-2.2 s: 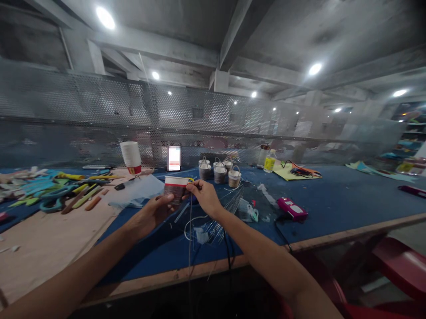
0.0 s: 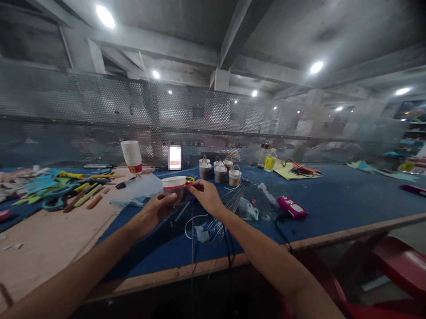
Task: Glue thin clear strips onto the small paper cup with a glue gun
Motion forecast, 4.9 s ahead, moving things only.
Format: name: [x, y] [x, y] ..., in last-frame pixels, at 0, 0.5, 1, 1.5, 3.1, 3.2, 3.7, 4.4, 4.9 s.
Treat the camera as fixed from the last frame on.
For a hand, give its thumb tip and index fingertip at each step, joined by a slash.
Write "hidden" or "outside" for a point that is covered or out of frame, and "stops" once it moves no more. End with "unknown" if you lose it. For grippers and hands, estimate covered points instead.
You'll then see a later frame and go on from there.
small red and white paper cup: [174, 189] [176, 188] [177, 189] [176, 188] [160, 182] [160, 182] [164, 183] stops
blue glue gun: [195, 199] [195, 199] [195, 199] [195, 199] [207, 179] [210, 175] [188, 189] stops
long thin strip: [193, 232] [193, 233] [193, 233] [193, 233] [175, 233] stops
left hand: [179, 193]/[184, 187] [180, 193]/[183, 186] [181, 195]/[184, 190] [180, 194]/[182, 189] [170, 187]/[163, 185] [170, 187]/[163, 184] [175, 188]/[169, 187] stops
right hand: [187, 186]/[189, 188] [187, 187]/[189, 188] [187, 188]/[189, 189] [187, 188]/[189, 188] [208, 183]/[211, 178] [207, 179]/[211, 174] [181, 197]/[181, 193] [181, 199]/[183, 195] [181, 199]/[187, 198]

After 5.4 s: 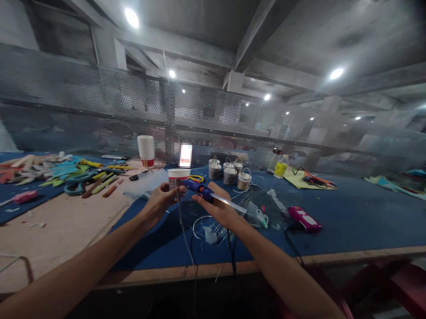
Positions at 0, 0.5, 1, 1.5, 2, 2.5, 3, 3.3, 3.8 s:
blue glue gun: [202, 191] [202, 190] [202, 189] [203, 189] [204, 188] [204, 187] [206, 186] stops
right hand: [194, 197]/[199, 197] [195, 196]/[200, 197] [195, 195]/[200, 196] [195, 195]/[201, 195] [196, 193]/[202, 195] [197, 193]/[204, 197] [197, 192]/[204, 195] [198, 191]/[204, 193] [199, 190]/[204, 189]

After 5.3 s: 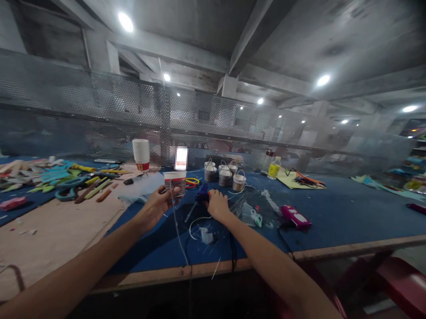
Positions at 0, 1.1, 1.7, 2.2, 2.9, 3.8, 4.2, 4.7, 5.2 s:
small red and white paper cup: [175, 183] [176, 184] [181, 185] [183, 186] [184, 187] stops
long thin strip: [178, 233] [198, 231] [198, 232] stops
left hand: [182, 188]/[178, 185] [185, 188]/[173, 187] [187, 192]/[183, 187] [189, 193]/[188, 186] [189, 194]/[192, 187] [186, 194]/[194, 187] [187, 193]/[193, 191] [187, 193]/[195, 189] [191, 195]/[194, 188]
right hand: [206, 201]/[209, 194] [193, 189]/[191, 196] [198, 185]/[197, 193] [199, 187]/[198, 194] [198, 187]/[198, 196] [198, 187]/[198, 194] [199, 187]/[198, 193] [200, 186]/[198, 193] [197, 188]/[195, 194]

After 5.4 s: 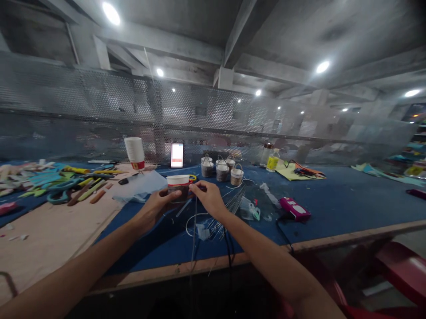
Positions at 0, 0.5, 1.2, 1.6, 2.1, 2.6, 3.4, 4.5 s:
small red and white paper cup: [178, 187] [179, 189] [181, 189] [177, 187] [177, 186] [173, 184] [165, 180] [166, 184]
blue glue gun: [196, 198] [196, 198] [196, 198] [196, 198] [196, 198] [196, 198] [196, 183] [118, 240]
long thin strip: [195, 232] [195, 233] [194, 234] [193, 234] [191, 234] [183, 234] [182, 236] [180, 247]
left hand: [184, 190]/[187, 185] [184, 190]/[187, 188] [182, 191]/[188, 189] [181, 189]/[184, 186] [181, 189]/[184, 184] [176, 186]/[179, 185] [170, 182]/[171, 182] [168, 189]/[175, 182]
right hand: [190, 184]/[189, 191] [191, 185]/[191, 192] [192, 184]/[192, 192] [188, 187]/[188, 192] [183, 193]/[185, 196] [199, 192]/[203, 187] [207, 188]/[210, 183] [186, 191]/[194, 199]

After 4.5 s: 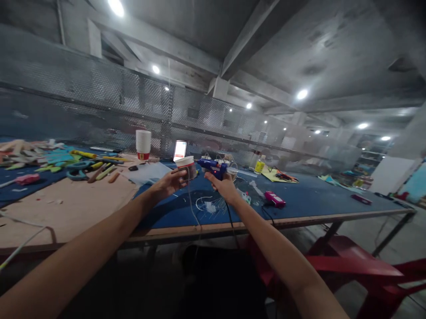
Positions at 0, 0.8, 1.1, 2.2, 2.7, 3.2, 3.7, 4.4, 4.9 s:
blue glue gun: [213, 168] [209, 161] [210, 160] [211, 160] [211, 160] [212, 160] [212, 160] [214, 159] [216, 158]
long thin strip: [194, 215] [191, 204] [190, 205] [190, 205] [189, 206] [189, 205] stops
right hand: [205, 173]/[208, 180] [196, 176]/[196, 179] [196, 176]/[196, 178] [196, 178]/[198, 180] [196, 178]/[198, 180] [196, 177]/[199, 180] [196, 177]/[197, 177] [197, 175]/[199, 176] [198, 173]/[198, 170]

